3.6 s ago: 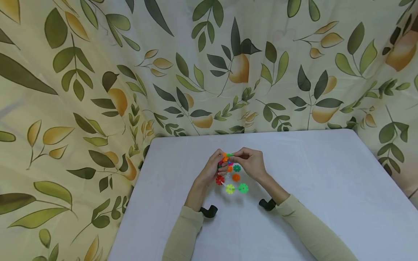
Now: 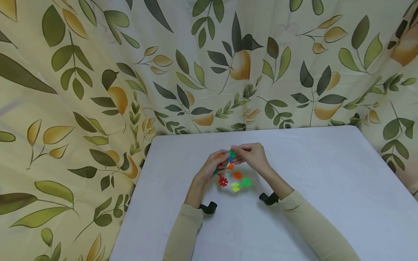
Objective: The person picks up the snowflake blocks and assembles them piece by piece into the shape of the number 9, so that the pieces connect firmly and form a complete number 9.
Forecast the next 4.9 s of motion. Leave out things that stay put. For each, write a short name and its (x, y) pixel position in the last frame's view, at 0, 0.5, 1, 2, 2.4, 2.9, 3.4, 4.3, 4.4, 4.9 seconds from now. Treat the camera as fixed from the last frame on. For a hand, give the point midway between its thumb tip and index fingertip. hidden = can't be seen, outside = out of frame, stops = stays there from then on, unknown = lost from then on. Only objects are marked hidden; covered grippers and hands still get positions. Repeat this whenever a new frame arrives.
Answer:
dark green snowflake block: (232, 153) (225, 150) (223, 151) (224, 153) (224, 153) (225, 153) (224, 156) (216, 157) stops
orange snowflake block: (238, 175) (238, 175) (238, 174) (231, 152) (231, 152) (230, 154) (229, 153) (221, 150) stops
left hand: (236, 155) (230, 153) (229, 153) (230, 153) (230, 153) (231, 153) (233, 154) (226, 151) stops
right hand: (240, 149) (243, 164) (245, 172) (241, 153) (240, 153) (240, 154) (238, 154) (240, 154) (240, 154) (241, 150)

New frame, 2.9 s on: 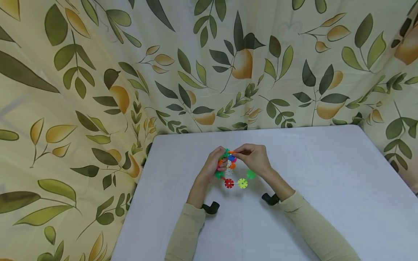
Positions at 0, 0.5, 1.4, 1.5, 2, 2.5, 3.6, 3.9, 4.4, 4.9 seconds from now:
dark green snowflake block: (227, 152) (225, 155) (217, 156) (217, 156) (217, 156) (218, 157) (219, 159) (217, 154) (214, 159) (213, 161)
orange snowflake block: (232, 153) (231, 152) (223, 149) (223, 150) (222, 151) (223, 152) hidden hidden (218, 154) (218, 155)
dark blue snowflake block: hidden hidden (235, 154) (235, 153) (233, 149) (230, 148) (230, 152) (229, 153) (223, 151) (221, 152)

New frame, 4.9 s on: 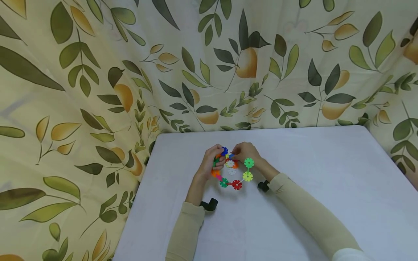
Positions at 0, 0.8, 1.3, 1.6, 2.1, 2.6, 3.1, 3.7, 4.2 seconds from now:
dark blue snowflake block: (225, 152) (225, 152) (225, 151) (225, 151) (227, 153) (222, 150) (217, 150) stops
light blue snowflake block: (232, 157) (236, 149) (233, 150) (232, 151) (232, 152) (227, 149) (226, 153) (225, 150) (225, 147)
orange snowflake block: (239, 154) (239, 154) (239, 154) (239, 154) (239, 154) (239, 154) (238, 153) (239, 151) (236, 145)
right hand: (239, 156) (246, 148) (243, 150) (242, 151) (242, 153) (243, 146) (246, 150) (248, 150) (244, 143)

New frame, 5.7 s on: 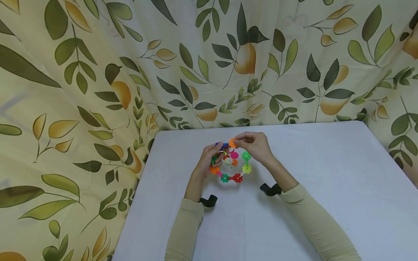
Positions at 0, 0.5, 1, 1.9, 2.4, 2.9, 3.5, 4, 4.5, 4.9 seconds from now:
dark green snowflake block: (214, 159) (217, 161) (217, 162) (210, 164) (212, 165) (214, 165) (215, 168) (216, 170) (217, 171) (219, 172)
dark blue snowflake block: (217, 144) (219, 148) (218, 147) (215, 151) (214, 153) (216, 152) (215, 153) (218, 154) (220, 156) (222, 156)
orange snowflake block: (233, 144) (233, 145) (232, 146) (224, 144) (223, 142) (223, 144) (220, 143) (223, 144) (227, 147) (228, 147)
pink snowflake block: hidden hidden hidden hidden hidden (235, 138) (229, 142) (231, 143) (232, 146) (234, 146)
left hand: (233, 147) (234, 151) (234, 150) (225, 149) (227, 145) (228, 147) (227, 147) (230, 148) (232, 150) (234, 151)
right hand: (241, 141) (241, 143) (241, 142) (242, 152) (247, 148) (245, 138) (240, 144) (241, 145) (243, 147) (244, 148)

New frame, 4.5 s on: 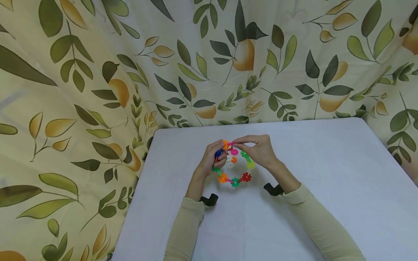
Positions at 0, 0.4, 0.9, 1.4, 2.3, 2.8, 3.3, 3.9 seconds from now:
orange snowflake block: (225, 145) (227, 145) (222, 143) (219, 143) (217, 145) stops
pink snowflake block: (234, 152) (234, 152) (234, 152) (234, 152) (234, 152) (229, 153) (233, 140) (230, 142)
right hand: (242, 145) (243, 146) (250, 133) (239, 153) (239, 151) (236, 152) (244, 140) (243, 140)

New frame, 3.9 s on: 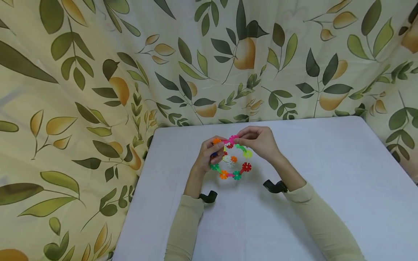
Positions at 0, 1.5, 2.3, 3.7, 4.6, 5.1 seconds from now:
dark blue snowflake block: hidden (217, 157) (212, 154) (214, 160) (213, 162) (208, 159)
orange snowflake block: (216, 141) (219, 144) (214, 141) (212, 145) (211, 149) (210, 151)
pink snowflake block: (233, 140) (231, 144) (227, 138) (224, 139) (221, 141) (216, 141)

